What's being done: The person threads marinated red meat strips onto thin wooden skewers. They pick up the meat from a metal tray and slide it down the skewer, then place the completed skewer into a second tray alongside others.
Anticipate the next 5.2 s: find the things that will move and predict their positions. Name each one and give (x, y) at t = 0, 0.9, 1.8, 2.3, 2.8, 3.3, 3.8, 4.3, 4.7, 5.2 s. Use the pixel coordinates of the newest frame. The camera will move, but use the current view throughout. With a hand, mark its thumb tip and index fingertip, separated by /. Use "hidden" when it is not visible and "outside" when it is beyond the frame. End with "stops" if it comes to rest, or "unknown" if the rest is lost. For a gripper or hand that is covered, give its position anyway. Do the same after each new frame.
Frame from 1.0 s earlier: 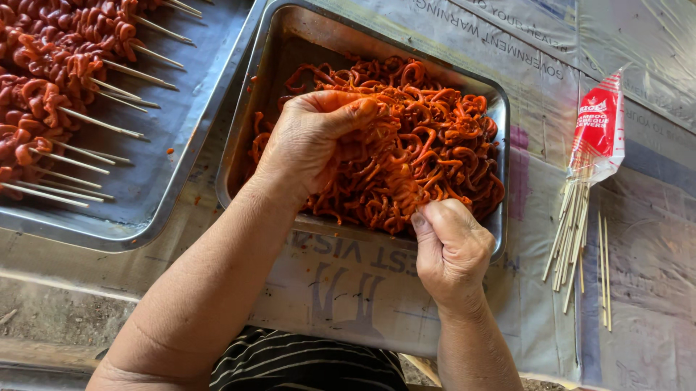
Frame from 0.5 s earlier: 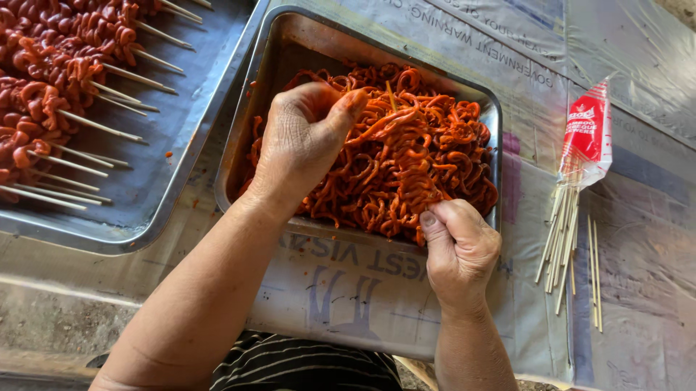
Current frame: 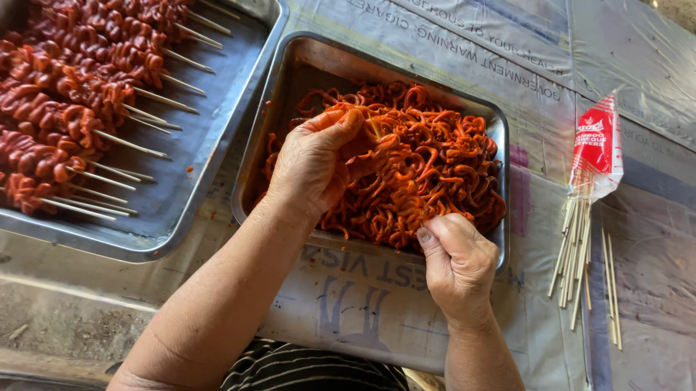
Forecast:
wooden skewer with red marinated meat: (400, 182) (400, 178) (393, 177) (408, 171) (394, 175) (393, 177) (396, 174) (390, 175) (386, 172) (398, 165)
left hand: (352, 112)/(361, 111) (359, 111)/(358, 115) (353, 119)/(353, 105) (373, 124)/(365, 107) (345, 108)/(356, 99) (348, 113)/(352, 104) (354, 114)/(351, 80) (348, 116)/(350, 106) (347, 113)/(345, 103) (355, 114)/(353, 116)

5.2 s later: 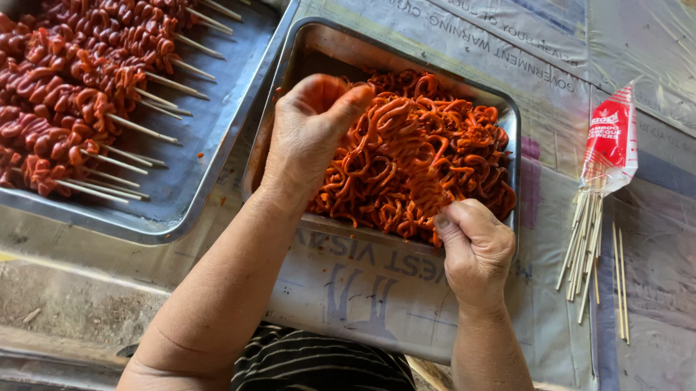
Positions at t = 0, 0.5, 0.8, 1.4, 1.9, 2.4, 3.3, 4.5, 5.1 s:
wooden skewer with red marinated meat: (410, 154) (401, 159) (402, 161) (402, 163) (414, 153) (417, 137) (409, 128) (346, 86) outside
left hand: (367, 101)/(365, 103) (355, 97)/(361, 90) (361, 100)/(363, 92) (366, 107)/(366, 101) (389, 123)/(392, 99) (414, 152)/(416, 131) (395, 141)/(407, 115) (429, 189)/(428, 175) (452, 204)/(457, 191)
right hand: (436, 214)/(438, 215) (435, 217)/(440, 218) (436, 218)/(442, 218) (432, 219)/(436, 220) (438, 213)/(442, 212) (444, 201)/(448, 205) (451, 199)/(454, 186) (401, 183)/(400, 164) (155, 39)/(148, 30)

